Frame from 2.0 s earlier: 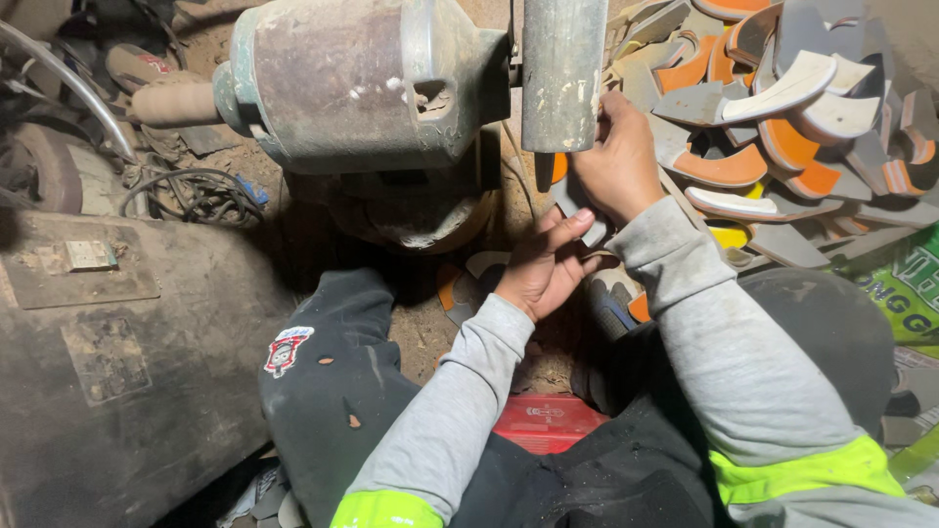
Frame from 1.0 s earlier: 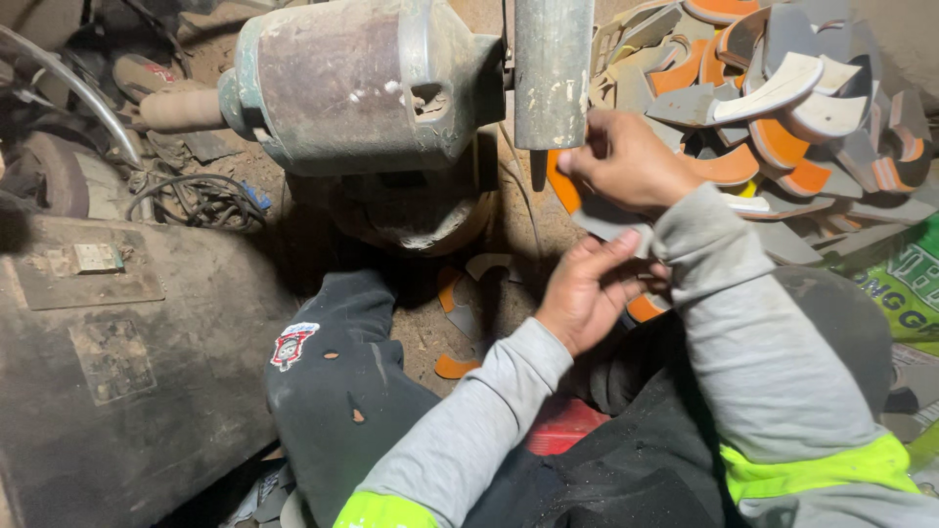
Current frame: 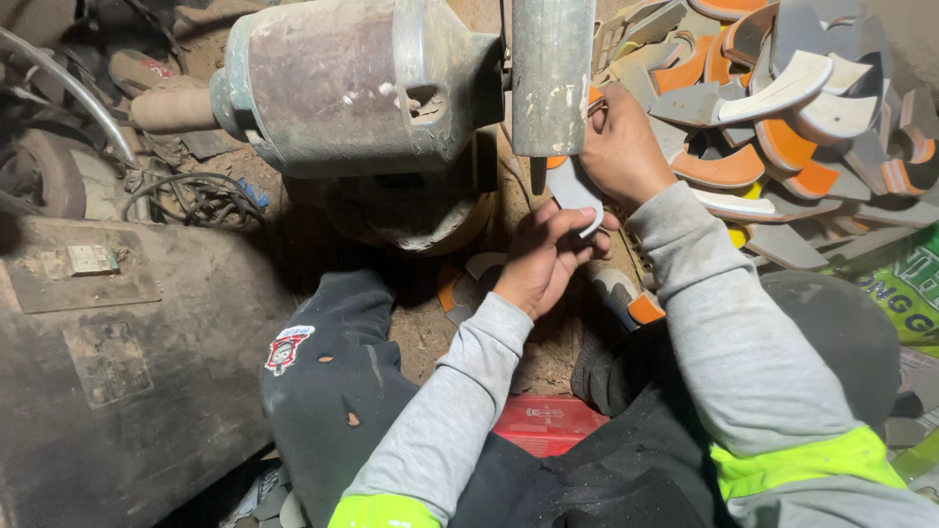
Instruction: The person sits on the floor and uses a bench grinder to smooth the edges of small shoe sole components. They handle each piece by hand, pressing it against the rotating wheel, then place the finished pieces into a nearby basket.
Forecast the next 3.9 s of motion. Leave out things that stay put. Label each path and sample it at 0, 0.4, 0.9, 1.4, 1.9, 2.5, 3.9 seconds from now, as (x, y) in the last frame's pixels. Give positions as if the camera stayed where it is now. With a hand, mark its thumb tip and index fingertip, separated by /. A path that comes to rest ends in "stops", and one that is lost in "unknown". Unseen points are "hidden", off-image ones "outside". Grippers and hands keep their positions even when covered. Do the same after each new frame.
curved orange and gray sole piece: (572, 179) (603, 230) (593, 205) (571, 182) (596, 212) (593, 213) (587, 224)
left hand: (584, 212)/(593, 208) (660, 270)/(667, 267) (626, 257)/(601, 238) (643, 249)/(656, 252) (632, 229)/(646, 228) (629, 267)/(632, 267) (599, 272)/(585, 265)
right hand: (573, 116)/(582, 109) (579, 192)/(572, 169) (595, 206)/(609, 172) (573, 175)/(573, 169) (571, 137)/(565, 131) (580, 189)/(580, 191) (595, 193)/(585, 186)

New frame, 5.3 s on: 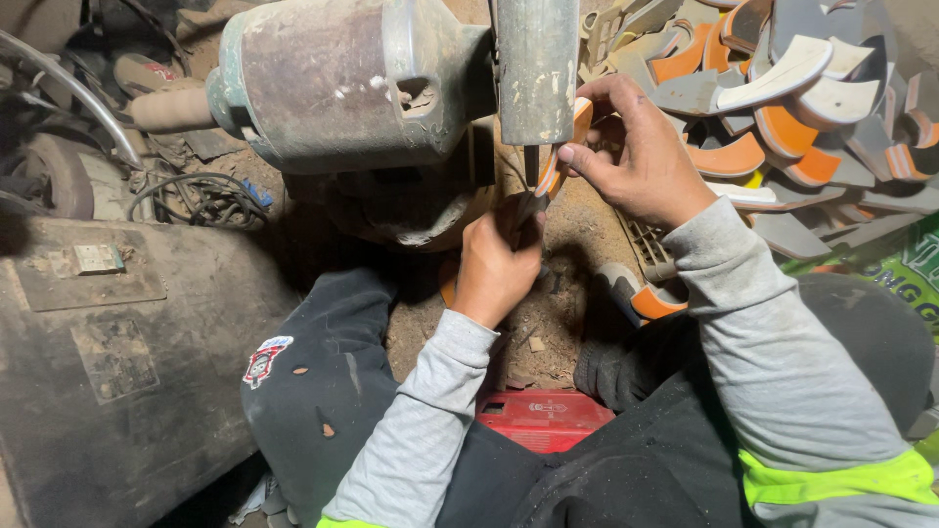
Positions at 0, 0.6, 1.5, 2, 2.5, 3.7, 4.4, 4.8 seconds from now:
curved orange and gray sole piece: (553, 176) (548, 178) (534, 202) (528, 225) (552, 183) (531, 205) (546, 208) (548, 192)
left hand: (540, 218)/(536, 205) (533, 220)/(525, 214) (490, 232)/(495, 236) (490, 253)/(488, 250) (542, 222)/(538, 205) (485, 240)/(487, 246) (511, 235)/(510, 221) (521, 213)/(527, 203)
right hand: (564, 154)/(580, 98) (558, 156)/(580, 102) (547, 178)/(570, 148) (546, 215)/(565, 194) (563, 156)/(579, 92) (547, 189)/(573, 150) (588, 173)/(595, 151) (579, 140)/(585, 123)

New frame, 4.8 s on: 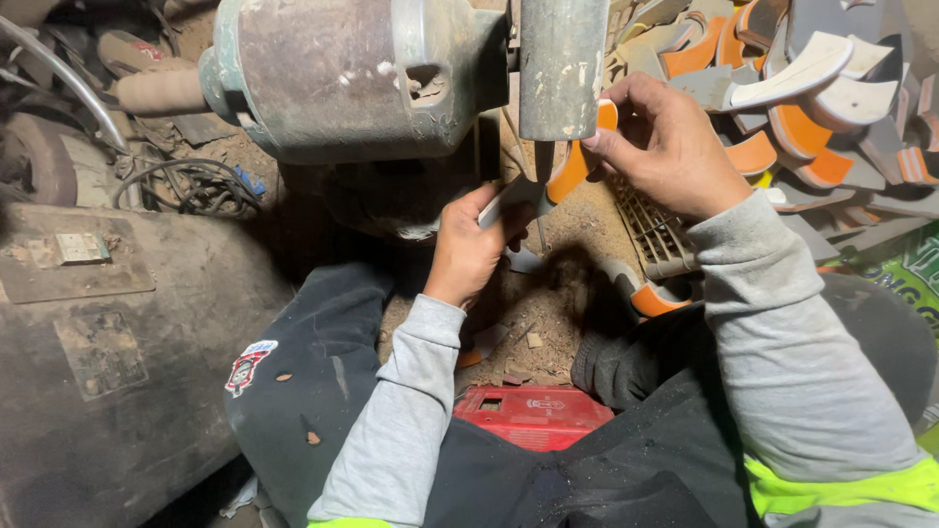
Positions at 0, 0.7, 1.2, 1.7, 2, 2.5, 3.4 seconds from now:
curved orange and gray sole piece: (555, 188) (516, 239) (557, 196) (534, 198) (498, 235) (536, 199) (553, 196)
left hand: (526, 208)/(532, 198) (476, 222)/(472, 208) (514, 210)/(515, 194) (482, 207)/(481, 197) (453, 216)/(444, 202) (483, 205)/(490, 190) (501, 210)/(517, 195)
right hand: (589, 135)/(595, 117) (571, 239)/(565, 226) (608, 141)/(611, 127) (578, 156)/(583, 145) (560, 230)/(557, 222) (592, 161)/(601, 148) (599, 126)/(615, 159)

